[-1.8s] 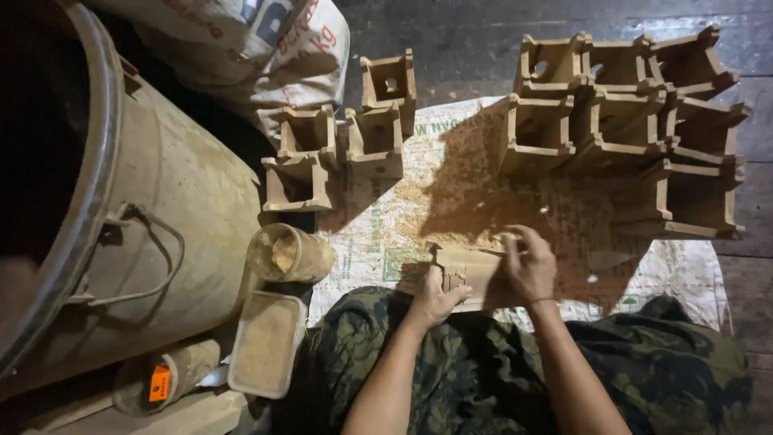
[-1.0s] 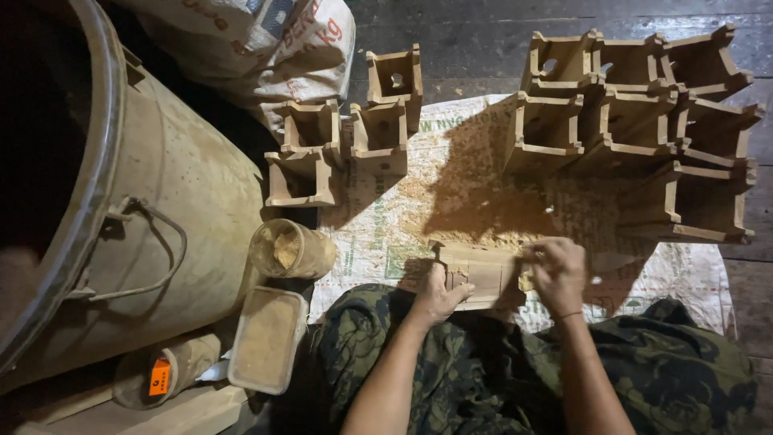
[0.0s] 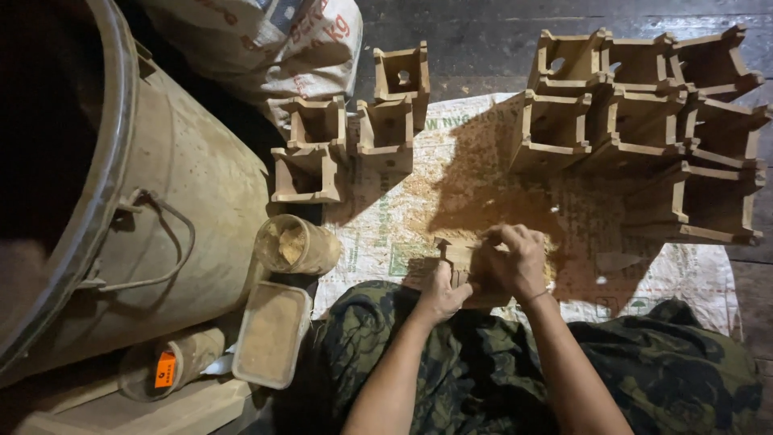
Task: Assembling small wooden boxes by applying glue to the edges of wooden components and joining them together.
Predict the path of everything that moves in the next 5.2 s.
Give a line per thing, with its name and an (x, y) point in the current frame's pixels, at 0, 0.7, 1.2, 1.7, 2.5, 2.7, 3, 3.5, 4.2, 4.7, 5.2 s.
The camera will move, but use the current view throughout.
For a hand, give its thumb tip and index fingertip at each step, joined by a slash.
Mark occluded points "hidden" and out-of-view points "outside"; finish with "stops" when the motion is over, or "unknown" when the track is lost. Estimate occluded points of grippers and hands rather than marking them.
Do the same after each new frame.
small grooved wooden box: (478, 273) (482, 275) (475, 275) (478, 274) (483, 277) (480, 277) (475, 276) (472, 263) (481, 280) (472, 284) (486, 300)
small white glue bottle: (615, 261) (615, 261) (615, 261) (615, 261) (615, 261) (615, 261) (615, 261) (615, 261) (616, 260) (617, 260) (571, 293)
left hand: (463, 292)/(458, 275) (473, 290)/(458, 276) (464, 292)/(461, 285) (463, 289)/(454, 283) (467, 292)/(454, 277) (471, 291)/(454, 279) (461, 290)/(455, 284) (460, 291)/(453, 275) (470, 290)/(455, 270) (474, 299)/(452, 278) (481, 309)/(461, 296)
right hand: (490, 241)/(486, 238) (541, 252)/(548, 253) (480, 247)/(482, 240) (491, 239)/(492, 233) (541, 248)/(538, 241) (500, 261)/(507, 248) (477, 248)/(482, 240) (461, 284)/(455, 260) (600, 267)/(610, 271) (604, 274)/(622, 279) (560, 296)/(570, 278)

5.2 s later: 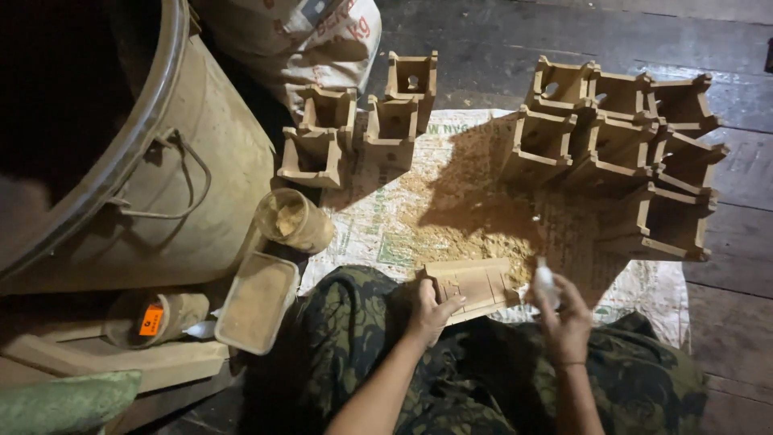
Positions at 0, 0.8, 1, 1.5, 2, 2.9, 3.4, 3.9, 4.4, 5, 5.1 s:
small white glue bottle: (546, 285) (486, 291) (499, 320) (502, 330) (484, 327) (457, 290) (450, 285) stops
left hand: (462, 296)/(446, 284) (457, 294)/(455, 281) (456, 295)/(450, 283) (462, 298)/(452, 277) (466, 299)/(449, 280) (452, 283)/(461, 281) (466, 290)/(472, 290) (469, 297)/(472, 290) (470, 304)/(471, 290) (465, 308)/(470, 291) (465, 308)/(470, 291)
right hand: (537, 290)/(547, 276) (486, 300)/(495, 286) (496, 327)/(508, 314) (504, 339)/(512, 323) (484, 335)/(490, 316) (459, 294)/(460, 280) (459, 294)/(458, 276) (455, 293)/(455, 279) (454, 291)/(452, 279) (457, 291)/(455, 280) (461, 290)/(457, 279)

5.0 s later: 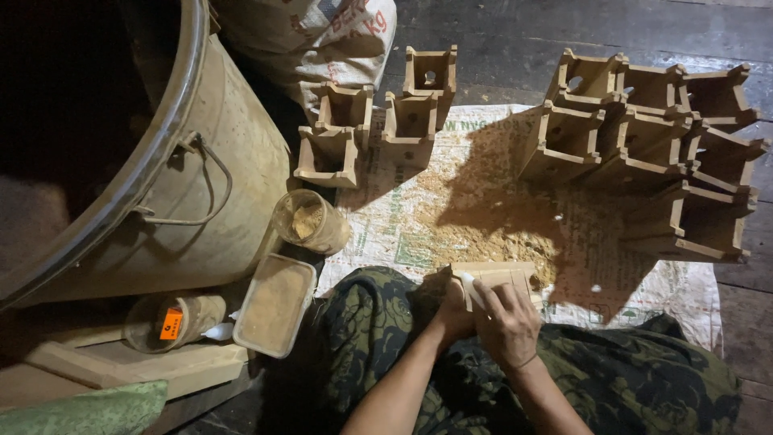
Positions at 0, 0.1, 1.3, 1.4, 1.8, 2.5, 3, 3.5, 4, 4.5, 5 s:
small grooved wooden box: (490, 280) (491, 280) (493, 280) (493, 281) (490, 282) (489, 286) (488, 287) (489, 289) (489, 288) (492, 288) (481, 251)
small white glue bottle: (471, 286) (473, 286) (478, 288) (481, 287) (488, 286) (504, 285) (517, 286) (528, 286) (536, 286) (567, 286) (594, 277)
left hand: (481, 309)/(486, 292) (481, 309)/(487, 291) (474, 283)/(488, 284) (462, 275)/(493, 274) (493, 313)/(474, 276) (493, 309)/(473, 279) (488, 313)/(472, 283) (493, 313)/(473, 283) (484, 315)/(471, 280) (485, 313)/(465, 273) (488, 276)/(464, 245)
right hand: (477, 293)/(475, 283) (481, 293)/(477, 281) (483, 293)/(481, 284) (484, 290)/(483, 284) (493, 290)/(493, 283) (509, 289)/(509, 284) (520, 288)/(521, 282) (528, 288)/(532, 283) (534, 285)/(542, 284) (562, 289)/(573, 283) (580, 284)/(595, 276)

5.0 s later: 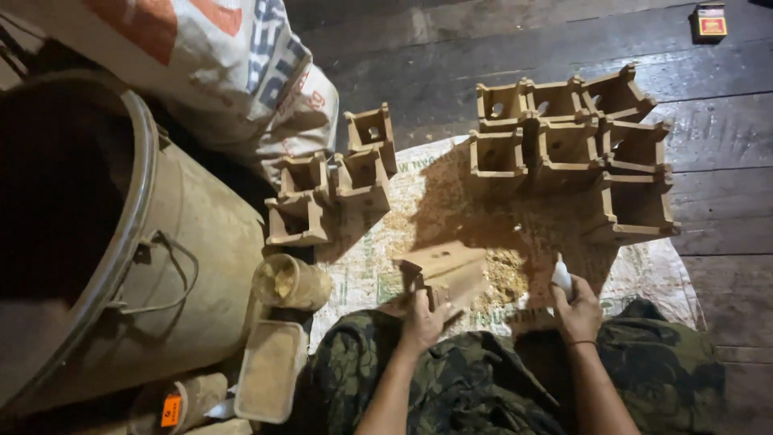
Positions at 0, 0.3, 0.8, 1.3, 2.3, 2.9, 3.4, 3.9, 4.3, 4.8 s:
small grooved wooden box: (447, 275) (416, 249) (407, 264) (416, 274) (448, 291) (453, 304) (403, 275) (403, 269) (406, 268) (429, 275)
left hand: (456, 298)/(432, 274) (424, 293)/(413, 266) (416, 285)/(397, 278) (408, 289)/(382, 278) (393, 290)/(418, 279) (422, 307)/(419, 293) (379, 278)/(379, 281) (374, 270)/(380, 273) (380, 262)/(385, 269) (399, 279)/(403, 276)
right hand: (553, 287)/(566, 277) (555, 291)/(565, 276) (565, 284)/(571, 280) (564, 291)/(583, 274) (477, 310)/(490, 297) (500, 274)/(504, 310) (505, 275)/(514, 266) (483, 258)/(475, 236) (473, 267)/(469, 261) (456, 285)/(459, 275)

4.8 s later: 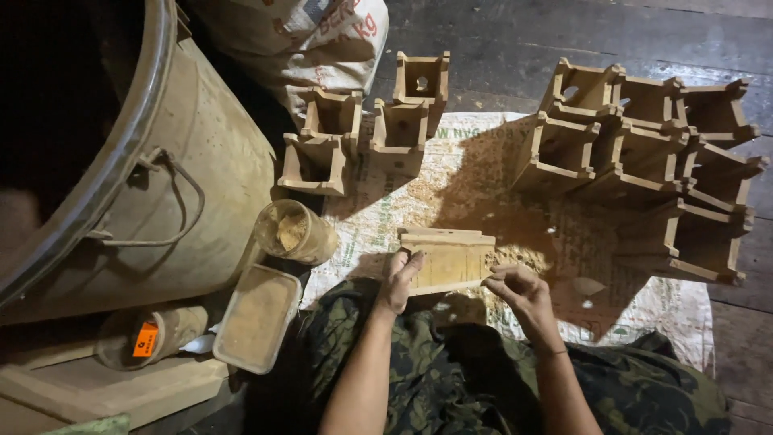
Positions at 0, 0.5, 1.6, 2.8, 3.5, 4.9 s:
left hand: (414, 258)/(418, 255) (417, 264)/(420, 250) (422, 266)/(425, 255) (423, 254)/(416, 260) (429, 255)/(415, 254) (425, 248)/(442, 246)
right hand: (484, 284)/(489, 275) (486, 287)/(496, 272) (475, 291)/(494, 275) (471, 302)/(470, 282) (473, 302)/(461, 284) (469, 302)/(463, 279)

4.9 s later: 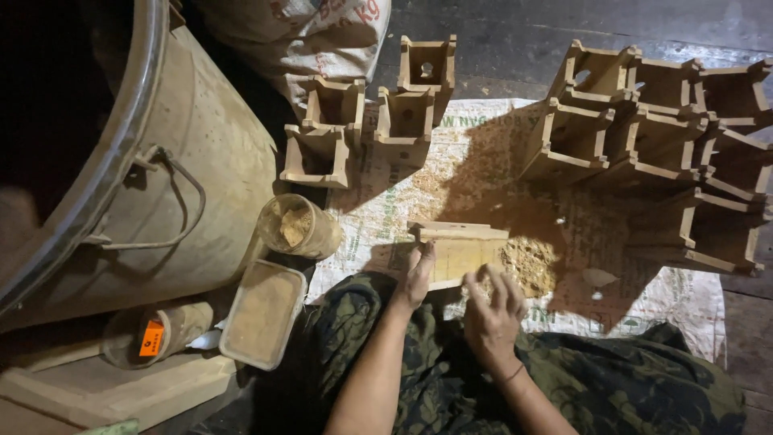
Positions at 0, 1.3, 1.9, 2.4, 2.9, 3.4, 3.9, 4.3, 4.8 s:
small grooved wooden box: (459, 254) (455, 247) (460, 247) (462, 247) (448, 235) (460, 241) stops
left hand: (431, 241)/(448, 239) (423, 236)/(440, 219) (420, 236)/(450, 231) (424, 237)/(452, 232) (414, 223)/(418, 210) (429, 238)/(444, 222) (417, 236)/(453, 231) (420, 236)/(465, 238) (415, 235)/(442, 225)
right hand: (477, 295)/(471, 273) (442, 287)/(447, 270) (446, 292)/(458, 267) (429, 301)/(433, 279) (518, 272)/(520, 260) (516, 264)/(520, 269) (430, 291)/(432, 277) (432, 297)/(433, 278) (526, 276)/(525, 267)

